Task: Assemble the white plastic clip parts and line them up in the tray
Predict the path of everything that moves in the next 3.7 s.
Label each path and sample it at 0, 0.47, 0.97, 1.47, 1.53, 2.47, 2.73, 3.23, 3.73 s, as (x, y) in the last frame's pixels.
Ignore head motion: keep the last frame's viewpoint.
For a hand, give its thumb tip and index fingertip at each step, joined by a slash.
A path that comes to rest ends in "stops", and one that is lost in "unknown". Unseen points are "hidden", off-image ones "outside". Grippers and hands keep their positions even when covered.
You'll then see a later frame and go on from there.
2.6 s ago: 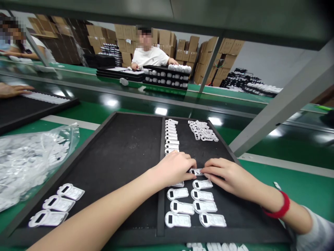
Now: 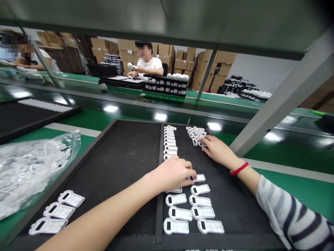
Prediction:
white plastic clip shell: (203, 144) (200, 155) (196, 170) stops
small white button insert: hidden hidden hidden outside (215, 208) (195, 167) (195, 168) (195, 170) hidden
left hand: (193, 184)/(193, 179) (194, 173)/(195, 170) (193, 173)/(192, 171) (190, 173)/(190, 171) (190, 174)/(190, 172) (188, 174)/(189, 174) (188, 173)/(188, 175) (189, 173)/(191, 173) (190, 173)/(190, 173)
right hand: (203, 147)/(199, 142) (191, 161)/(190, 166) unknown

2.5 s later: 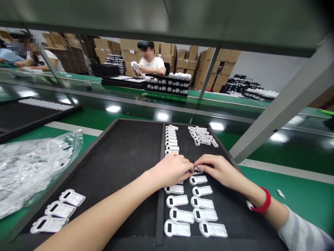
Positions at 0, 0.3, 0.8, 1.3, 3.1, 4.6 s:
white plastic clip shell: hidden hidden hidden (208, 143) (195, 167) (197, 167)
small white button insert: hidden hidden hidden hidden (220, 220) (198, 165)
left hand: (190, 175)/(191, 175) (190, 174)/(190, 175) (191, 174)/(193, 173) (192, 174)/(192, 173) (190, 167)/(192, 166) (190, 176)/(193, 176)
right hand: (198, 167)/(193, 169) (196, 169)/(193, 170) (203, 173)/(198, 176) (202, 146)/(205, 149) (219, 214)/(204, 215) (202, 165)/(197, 168)

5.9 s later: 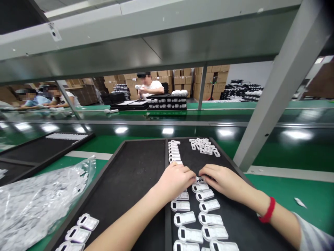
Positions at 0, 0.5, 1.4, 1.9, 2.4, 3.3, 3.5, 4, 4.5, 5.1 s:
small white button insert: hidden hidden hidden hidden hidden hidden hidden outside outside (217, 207)
left hand: (195, 180)/(193, 178) (192, 180)/(192, 181) (193, 182)/(194, 181) (195, 182)/(196, 182) (194, 183)/(196, 183) (194, 182)/(197, 182) (196, 183)/(197, 182) (195, 183)/(197, 182) (196, 179)/(198, 177) (207, 151)/(208, 151)
right hand: (204, 178)/(200, 179) (201, 178)/(197, 180) (207, 178)/(207, 184) (204, 183)/(199, 184) (205, 181)/(204, 187) (207, 184)/(201, 185) (210, 185)/(202, 181) outside outside (219, 206)/(212, 210)

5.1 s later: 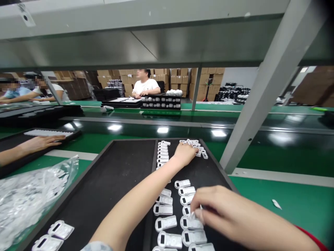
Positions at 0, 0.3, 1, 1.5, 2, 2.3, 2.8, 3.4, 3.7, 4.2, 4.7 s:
white plastic clip shell: hidden (189, 162) (182, 172) (182, 175) (185, 174) (186, 174) (184, 176) stops
small white button insert: (197, 213) (201, 163) (192, 161) (189, 163) (187, 164) (186, 170) (185, 174) (186, 175) (185, 175) (186, 174) hidden
left hand: (196, 154)/(197, 153) (186, 162)/(189, 160) (179, 176)/(181, 171) (176, 171)/(182, 170) (182, 175)/(186, 169) (184, 175)/(183, 170) (182, 177)/(184, 175) (181, 176)/(181, 178) (181, 176)/(182, 178) (180, 175)/(182, 176) (178, 175)/(182, 177)
right hand: (199, 213)/(192, 217) (201, 164)/(194, 161) (190, 163)/(190, 160) (189, 162)/(189, 163) (188, 162)/(188, 164) (188, 167)/(188, 170) (189, 173)/(188, 173) (190, 172)/(187, 175) (189, 176)/(184, 179) (193, 171)/(186, 170) (204, 159)/(204, 158)

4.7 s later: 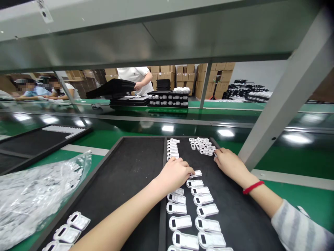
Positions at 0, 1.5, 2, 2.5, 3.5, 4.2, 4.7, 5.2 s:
white plastic clip shell: (216, 153) (196, 168) stops
small white button insert: hidden hidden hidden hidden (202, 165) (195, 168) stops
left hand: (190, 173)/(194, 175) (189, 170)/(191, 168) (189, 171)/(190, 170) (189, 171)/(190, 171) (189, 171)/(191, 171) (189, 171)/(190, 172) (189, 171)/(193, 170) (192, 171)/(192, 170)
right hand: (216, 157)/(216, 157) outside unknown

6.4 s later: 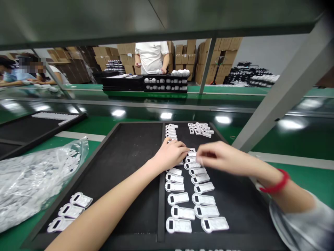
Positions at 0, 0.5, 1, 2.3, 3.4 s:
small white button insert: hidden hidden hidden (193, 143) (190, 149)
left hand: (188, 153)/(189, 153) (187, 153)/(187, 153) (186, 153)/(186, 153) (195, 146)/(194, 150) (183, 151)/(184, 151)

